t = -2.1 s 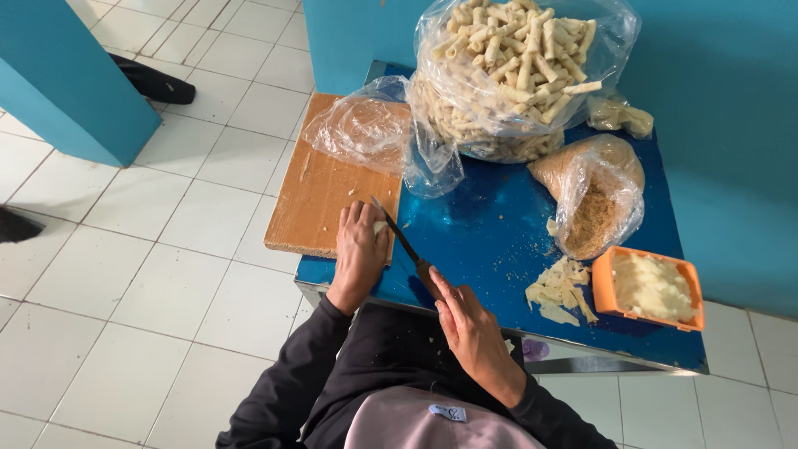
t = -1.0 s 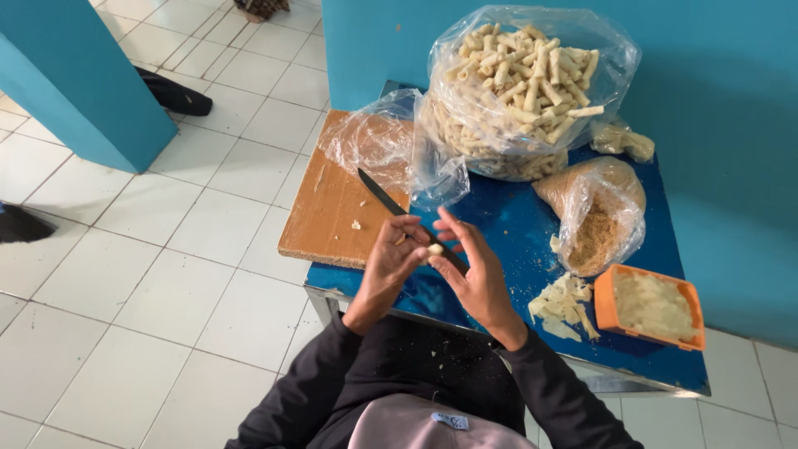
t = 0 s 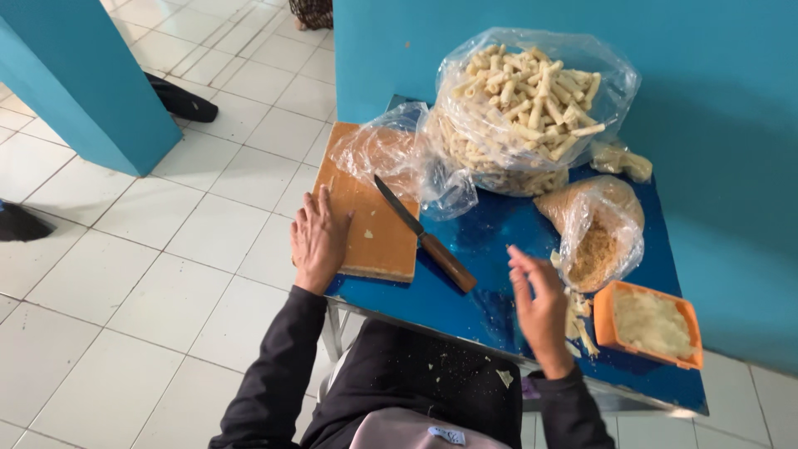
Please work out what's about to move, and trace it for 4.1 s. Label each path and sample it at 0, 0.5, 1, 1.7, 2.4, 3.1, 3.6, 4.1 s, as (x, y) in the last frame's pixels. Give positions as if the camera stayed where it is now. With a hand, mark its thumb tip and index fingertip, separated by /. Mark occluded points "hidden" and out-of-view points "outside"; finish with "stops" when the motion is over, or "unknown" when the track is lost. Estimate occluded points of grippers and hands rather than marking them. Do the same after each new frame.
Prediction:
knife with wooden handle: (423, 234) (423, 234) (423, 234) (423, 234) (410, 243) (410, 194) (384, 182) (384, 184)
left hand: (351, 215)/(319, 187) (356, 208)/(352, 218) (397, 246)/(386, 252) (388, 252)/(379, 254) (416, 283)/(421, 270) (401, 271)/(391, 230) stops
right hand: (511, 269)/(511, 247) (494, 288)/(492, 270) (457, 288)/(465, 300) (470, 293)/(476, 314) (451, 292)/(453, 264) (430, 245)/(440, 205) (404, 232)/(414, 191) (465, 316)/(481, 269)

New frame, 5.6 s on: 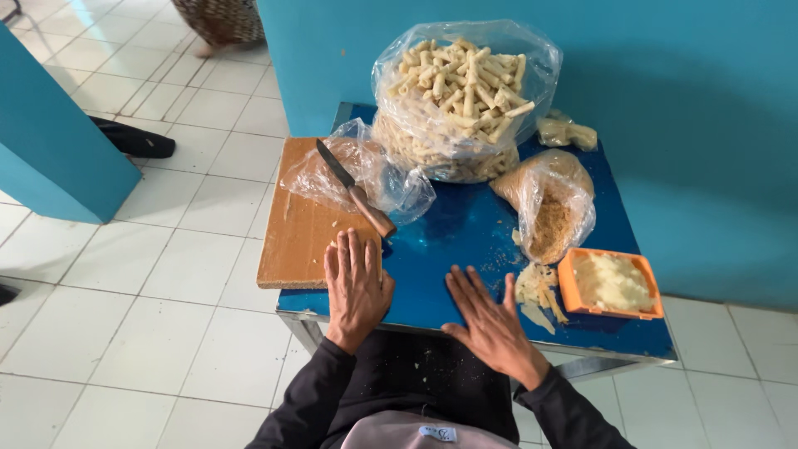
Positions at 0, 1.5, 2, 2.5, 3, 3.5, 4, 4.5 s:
left hand: (384, 272)/(367, 238) (381, 272)/(368, 240) (396, 260)/(370, 237) (384, 264)/(372, 239) (387, 263)/(370, 238) (386, 264)/(372, 234) (381, 264)/(368, 235) (378, 266)/(365, 235)
right hand: (443, 323)/(450, 272) (481, 373)/(476, 362) (501, 283)/(501, 280) (484, 273)/(480, 264) (480, 280)/(478, 267) stops

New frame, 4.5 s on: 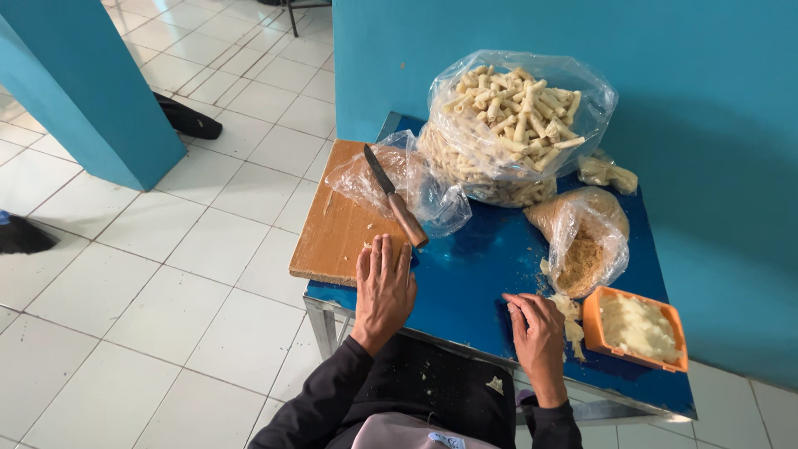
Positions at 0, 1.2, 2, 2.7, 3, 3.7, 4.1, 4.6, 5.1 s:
left hand: (411, 275)/(403, 242) (400, 278)/(393, 246) (394, 284)/(387, 250) (402, 282)/(390, 251) (403, 282)/(391, 251) (403, 283)/(391, 251) (404, 283)/(392, 252) (403, 285)/(389, 254) (398, 289)/(385, 258)
right hand: (508, 305)/(506, 295) (506, 309)/(502, 304) (507, 308)/(504, 300) (559, 346)/(548, 335) (638, 371)/(634, 362) (646, 386)/(628, 373) (651, 377)/(650, 356) (632, 370)/(629, 374) (636, 323)/(631, 314)

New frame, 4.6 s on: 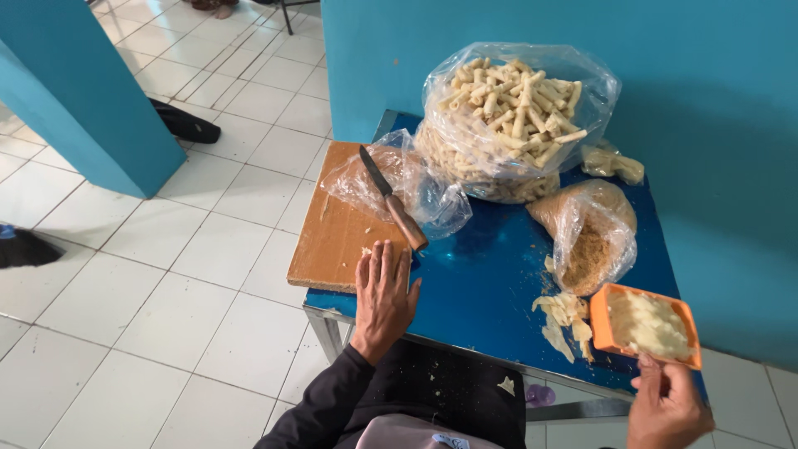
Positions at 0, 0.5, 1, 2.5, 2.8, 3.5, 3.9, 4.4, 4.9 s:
left hand: (417, 279)/(403, 249) (413, 283)/(398, 253) (417, 282)/(403, 251) (424, 297)/(424, 287) (437, 311)/(433, 309) (445, 312)/(435, 311) (447, 310)/(435, 311) (448, 309)/(438, 311) (454, 312)/(445, 311)
right hand: (649, 353)/(646, 358) (654, 307)/(647, 298) (576, 304)/(587, 290) (551, 324)/(544, 301) (530, 327)/(533, 323) (532, 343)/(523, 332) (536, 348)/(528, 337) (539, 363)/(527, 349) (538, 380)/(522, 364)

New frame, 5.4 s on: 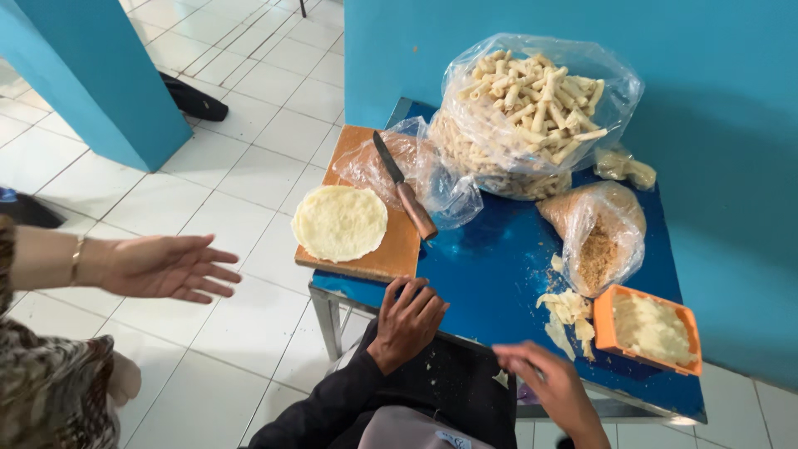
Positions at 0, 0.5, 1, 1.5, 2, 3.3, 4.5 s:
stack of round pastry wrappers: (339, 222) (336, 226) (405, 218) (481, 247) (462, 275) (463, 259) (484, 269)
thin round pastry wrapper: hidden hidden hidden hidden (480, 254) hidden (470, 295)
left hand: (446, 304)/(435, 306) (439, 314)/(435, 313) (431, 284)/(425, 250) (435, 248)/(476, 240) (455, 283)/(465, 267) (421, 266)/(470, 259) (467, 289)/(489, 285)
right hand: (513, 364)/(498, 350) (369, 251)/(355, 234) (449, 197)/(448, 195) (491, 296)/(492, 281) (494, 261)/(498, 261) (451, 297)/(461, 282) (483, 288)/(476, 289)

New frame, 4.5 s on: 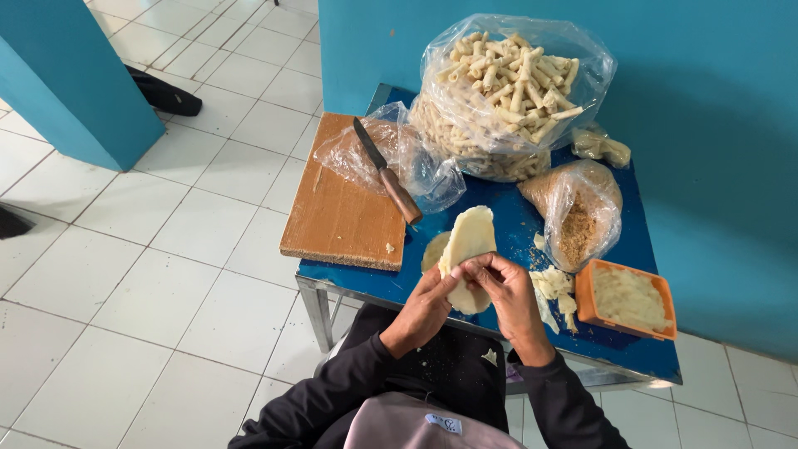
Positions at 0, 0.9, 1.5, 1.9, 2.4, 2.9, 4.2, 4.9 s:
stack of round pastry wrappers: (469, 244) (470, 273) (467, 271) (462, 274) (473, 274) (483, 277) (466, 262) (368, 231)
thin round pastry wrapper: hidden hidden hidden hidden hidden hidden (493, 263) (550, 231)
left hand: (453, 264)/(475, 259) (456, 271)/(460, 276) (462, 276)/(465, 277) (459, 276)/(458, 286) (470, 287)/(462, 288) (463, 267)/(446, 235) (450, 258)/(455, 236) (353, 216)/(330, 193)
right hand: (469, 263)/(462, 265) (481, 275)/(477, 267) (482, 278)/(477, 276) (472, 287)/(474, 283) (473, 288)/(484, 264) (522, 255)/(518, 254) (516, 265)/(505, 256) (584, 226)/(579, 219)

